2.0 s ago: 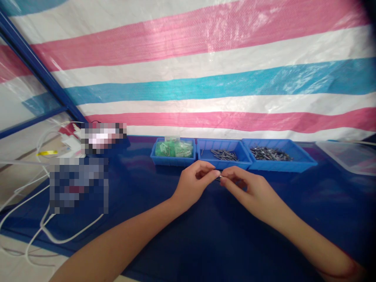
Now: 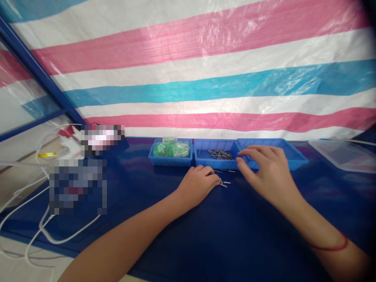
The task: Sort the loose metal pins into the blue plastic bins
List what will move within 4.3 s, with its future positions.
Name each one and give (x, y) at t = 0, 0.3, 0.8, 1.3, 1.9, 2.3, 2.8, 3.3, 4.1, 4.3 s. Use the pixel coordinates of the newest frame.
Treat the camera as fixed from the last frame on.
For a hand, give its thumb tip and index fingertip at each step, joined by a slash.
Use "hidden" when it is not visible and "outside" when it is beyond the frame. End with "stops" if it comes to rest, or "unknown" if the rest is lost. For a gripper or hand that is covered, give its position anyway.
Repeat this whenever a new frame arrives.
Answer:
left hand: (220, 184)/(218, 184) (219, 181)/(215, 180) (214, 171)/(211, 171) (214, 170)/(213, 171) (216, 169)/(217, 176) (222, 183)/(221, 180) (215, 178)/(212, 177) (218, 172)/(214, 172) (216, 172)/(216, 173) (216, 172)/(218, 170)
right hand: (239, 160)/(239, 155) (221, 178)/(220, 178) (215, 178)/(213, 178) (213, 178)/(212, 180) (223, 171)/(225, 176) (270, 142)/(271, 141) (227, 180)/(222, 180) (221, 178)/(216, 177) (225, 174)/(226, 177) (234, 166)/(234, 175)

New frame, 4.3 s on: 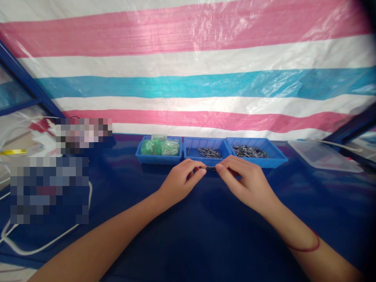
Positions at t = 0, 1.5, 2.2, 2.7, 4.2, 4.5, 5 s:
left hand: (203, 171)/(206, 170) (208, 176)/(209, 174) (206, 174)/(202, 174) (213, 181)/(217, 176) (202, 170)/(202, 168) stops
right hand: (221, 166)/(221, 174) (209, 170)/(209, 173) (211, 171)/(208, 174) (243, 144)/(233, 148) (204, 176)/(203, 177) (202, 177)/(201, 180) (209, 173)/(210, 171)

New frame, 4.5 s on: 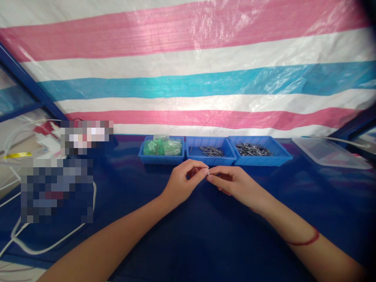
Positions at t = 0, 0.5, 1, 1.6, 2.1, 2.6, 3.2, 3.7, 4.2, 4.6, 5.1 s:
thin metal pin: (208, 173) (212, 169) (219, 160) hidden hidden hidden hidden hidden hidden hidden hidden
thin metal pin: hidden (219, 186) (219, 186) (219, 190) (209, 173) (207, 173) (211, 167) (254, 134) hidden hidden hidden
left hand: (207, 171)/(207, 169) (207, 172)/(205, 171) (211, 175)/(213, 173) (222, 193)/(222, 192) (207, 173)/(210, 168) (208, 171)/(207, 171) (207, 169)/(206, 169) (209, 170)/(211, 167) (206, 174)/(194, 187) (199, 179)/(193, 182) (180, 162)/(178, 157)
right hand: (205, 177)/(204, 179) (212, 173)/(213, 170) (228, 157)/(227, 163) (239, 153)/(236, 148) (211, 177)/(207, 180) (206, 177)/(201, 181) (213, 171)/(218, 173) (258, 141)/(256, 143) (224, 161)/(229, 176) (199, 188)/(199, 177) (201, 188)/(209, 194)

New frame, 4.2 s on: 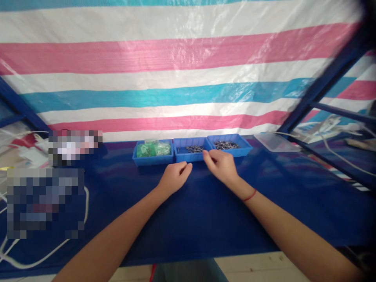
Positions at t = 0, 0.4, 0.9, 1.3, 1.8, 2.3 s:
blue bin of green packets: (153, 153) (153, 153) (152, 152) (154, 175) (180, 183) (197, 171)
left hand: (192, 165)/(184, 177) (187, 171)/(183, 176) (172, 158)/(170, 155) (165, 193)/(163, 189) (184, 206)/(181, 176) (183, 173)/(184, 157)
right hand: (204, 154)/(209, 165) (188, 179)/(188, 171) (189, 178)/(196, 182) (182, 201)/(186, 166) (197, 208)/(198, 165) (197, 187)/(196, 155)

